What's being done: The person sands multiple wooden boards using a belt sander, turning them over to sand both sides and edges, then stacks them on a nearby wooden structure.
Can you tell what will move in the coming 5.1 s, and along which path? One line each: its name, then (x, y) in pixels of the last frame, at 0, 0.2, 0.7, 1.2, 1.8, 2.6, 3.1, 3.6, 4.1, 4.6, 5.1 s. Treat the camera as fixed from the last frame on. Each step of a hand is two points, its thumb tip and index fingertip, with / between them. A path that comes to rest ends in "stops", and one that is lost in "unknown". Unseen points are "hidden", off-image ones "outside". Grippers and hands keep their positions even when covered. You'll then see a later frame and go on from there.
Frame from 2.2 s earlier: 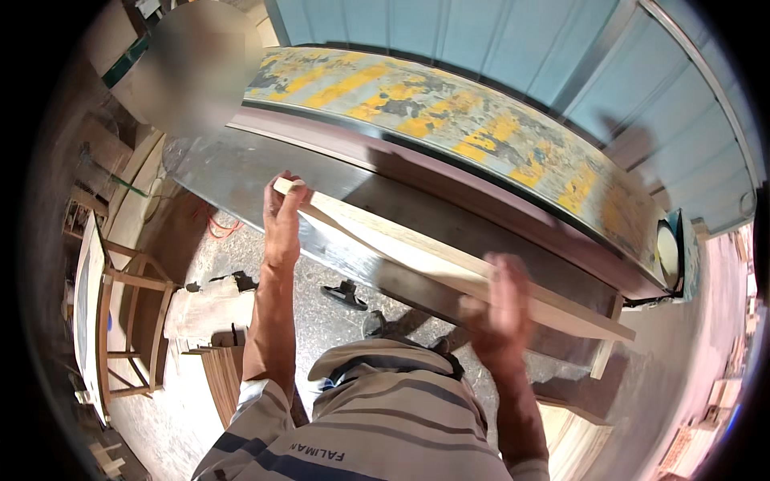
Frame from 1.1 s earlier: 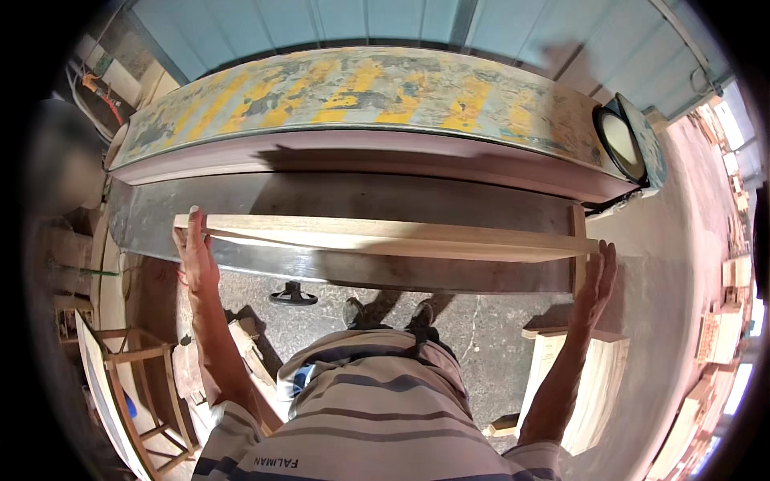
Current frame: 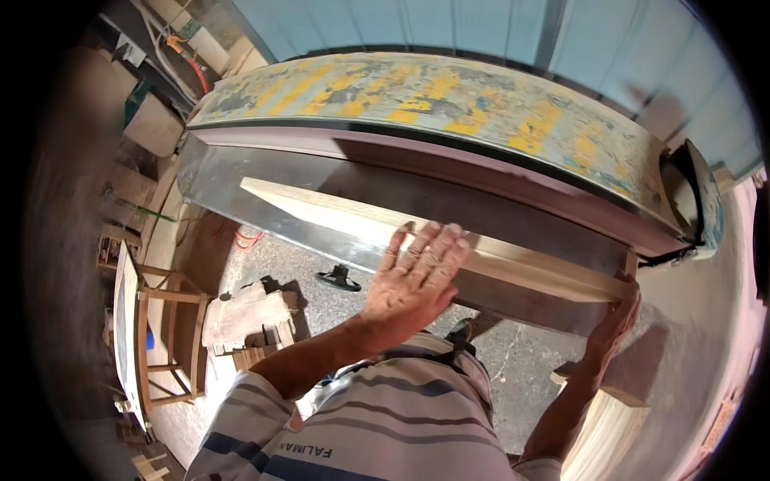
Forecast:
carved wooden board: (469, 254) (438, 243) (437, 241) (447, 239) (455, 255) (469, 239) (410, 252) (409, 255) (454, 254) (527, 322) (548, 389)
left hand: (451, 292)/(463, 245) (393, 265)/(384, 214) (275, 210)/(247, 183) (293, 207)/(288, 194) (314, 230)/(301, 216) (318, 226)/(308, 222) (258, 234)/(257, 238) (298, 264)/(285, 239) (242, 197)/(235, 167) (462, 209)/(486, 209) (521, 271)/(536, 274)
right hand: (639, 289)/(626, 273) (640, 289)/(629, 273) (641, 293)/(629, 275) (604, 293)/(603, 288) (595, 299)/(603, 299) (599, 287)/(600, 288) (524, 301)/(531, 298) (514, 302)/(525, 293) (558, 320)/(542, 301) (514, 467)/(522, 453) outside/(514, 468)

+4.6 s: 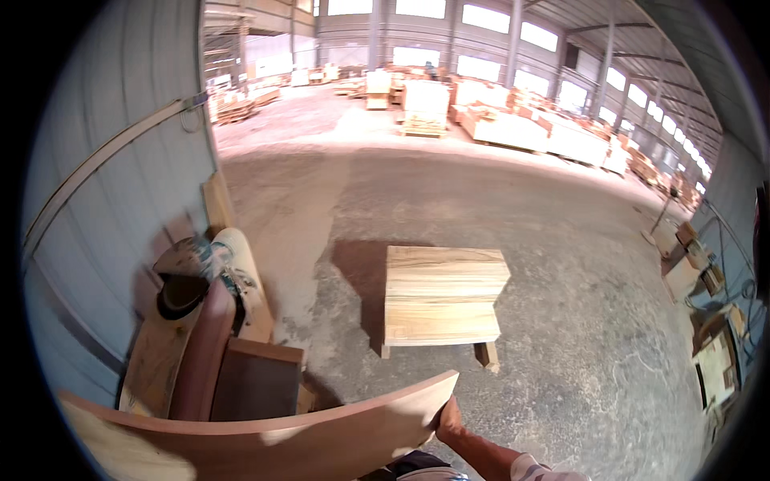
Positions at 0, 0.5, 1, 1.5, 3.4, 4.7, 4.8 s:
carved wooden board: (277, 451) (339, 413) (388, 403) (388, 413) (330, 412) stops
left hand: outside/(206, 476) (229, 465)/(241, 445) (292, 442)/(300, 433) (305, 436)/(313, 428) (302, 421)/(307, 421) (294, 419)/(296, 420) (298, 422)/(300, 423)
right hand: (446, 390)/(431, 388) (474, 377)/(457, 378) (493, 365)/(482, 375) (507, 381)/(500, 381) (465, 382)/(454, 387) stops

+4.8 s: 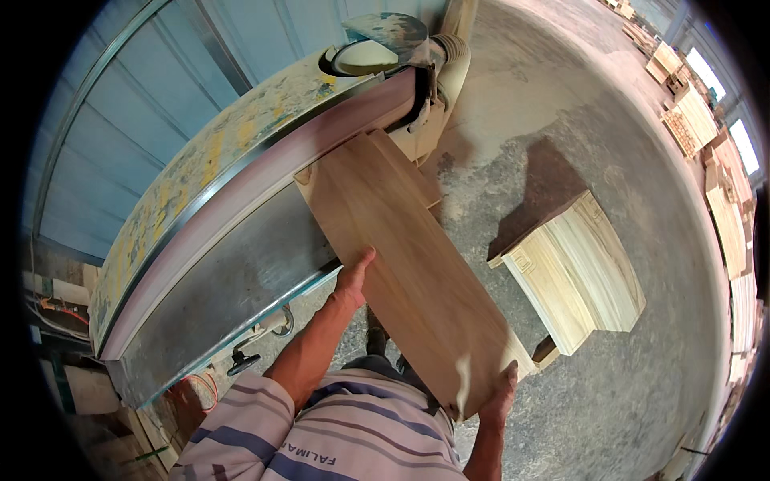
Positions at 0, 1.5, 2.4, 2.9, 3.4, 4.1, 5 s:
carved wooden board: (404, 271) (415, 279) (531, 288) (475, 335) (481, 341) (483, 342) (427, 295)
left hand: (371, 252)/(372, 252) (360, 244)/(371, 244) (439, 305)/(440, 281) (415, 330)/(424, 313) (411, 326)/(417, 313) (417, 328)/(426, 311) (380, 284)/(394, 275)
right hand: (518, 370)/(507, 358) (502, 365)/(491, 359) (594, 355)/(585, 321) (564, 369)/(554, 343) (566, 375)/(565, 354) (583, 373)/(570, 346) (561, 395)/(556, 382)

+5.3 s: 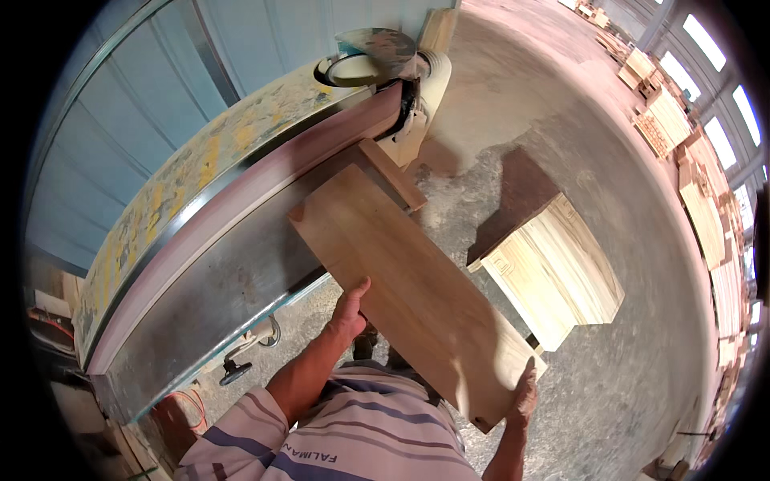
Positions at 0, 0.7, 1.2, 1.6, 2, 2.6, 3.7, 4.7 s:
carved wooden board: (407, 295) (398, 273) (391, 268) (399, 275) (416, 218) (550, 318) (421, 290) (405, 274)
left hand: (367, 277)/(375, 273) (376, 270)/(376, 269) (369, 263)/(371, 263) (364, 261)/(370, 260) (389, 236)/(387, 217) (571, 333)/(601, 304) (421, 334)/(441, 326) (379, 267)/(372, 264)
right hand: (534, 369)/(525, 362) (515, 365)/(506, 354) (512, 360)/(498, 348) (505, 358)/(494, 349) (518, 347)/(495, 348) (677, 359)/(668, 327) (548, 374)/(544, 358) (523, 359)/(512, 350)

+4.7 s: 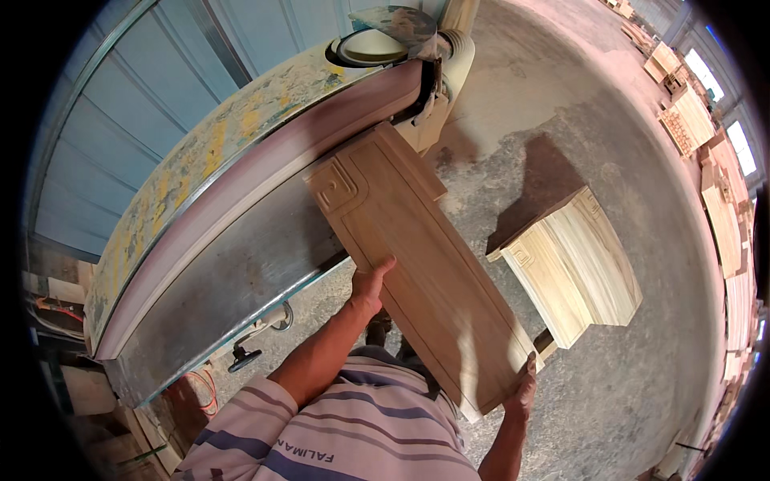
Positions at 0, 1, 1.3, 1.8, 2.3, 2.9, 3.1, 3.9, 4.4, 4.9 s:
carved wooden board: (421, 267) (411, 259) (412, 260) (412, 260) (415, 263) (412, 264) (411, 264) (427, 271) (474, 181) (489, 321)
left hand: (393, 260)/(387, 255) (383, 247)/(377, 242) (383, 247)/(378, 243) (382, 246)/(376, 241) (386, 254)/(380, 249) (379, 252)/(375, 246) (376, 251)/(372, 245) (369, 235)/(379, 231) (399, 214)/(404, 190) (423, 314)/(427, 293)
right hand: (537, 363)/(526, 351) (532, 352)/(519, 340) (533, 352)/(520, 340) (529, 357)/(522, 341) (533, 360)/(525, 347) (526, 359)/(517, 347) (526, 354)/(514, 345) (529, 349)/(513, 342) (520, 335)/(511, 325) (590, 364)/(567, 323)

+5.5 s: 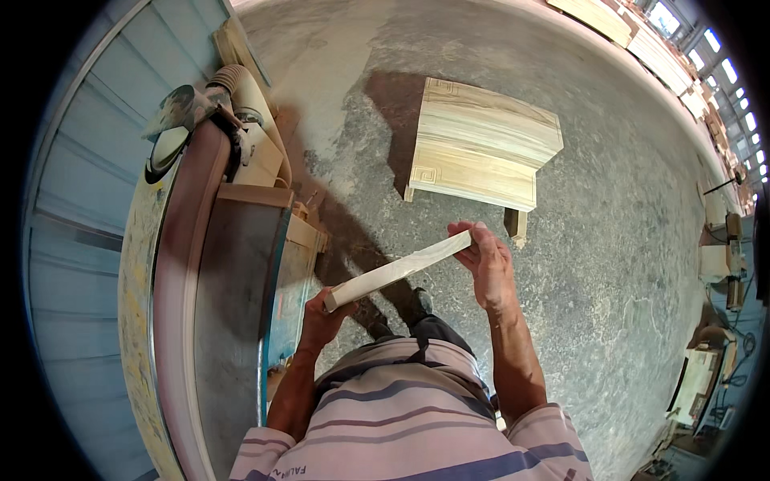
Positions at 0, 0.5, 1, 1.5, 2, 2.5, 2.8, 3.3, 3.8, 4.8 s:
carved wooden board: (397, 272) (397, 261) (394, 248) (296, 220) (346, 270) (334, 261) (331, 258) stops
left hand: (354, 306)/(348, 290) (358, 300)/(350, 290) (353, 294)/(343, 283) (257, 268)/(255, 249) (283, 290)/(292, 278) (303, 279)/(309, 275) (297, 275)/(305, 273) (287, 271)/(295, 271) stops
right hand: (484, 227)/(460, 225) (457, 267)/(474, 226) (458, 251)/(469, 218) (521, 253)/(511, 251) (522, 245)/(511, 238) (500, 252)/(489, 245) (490, 252)/(482, 245) (479, 248)/(469, 244) stops

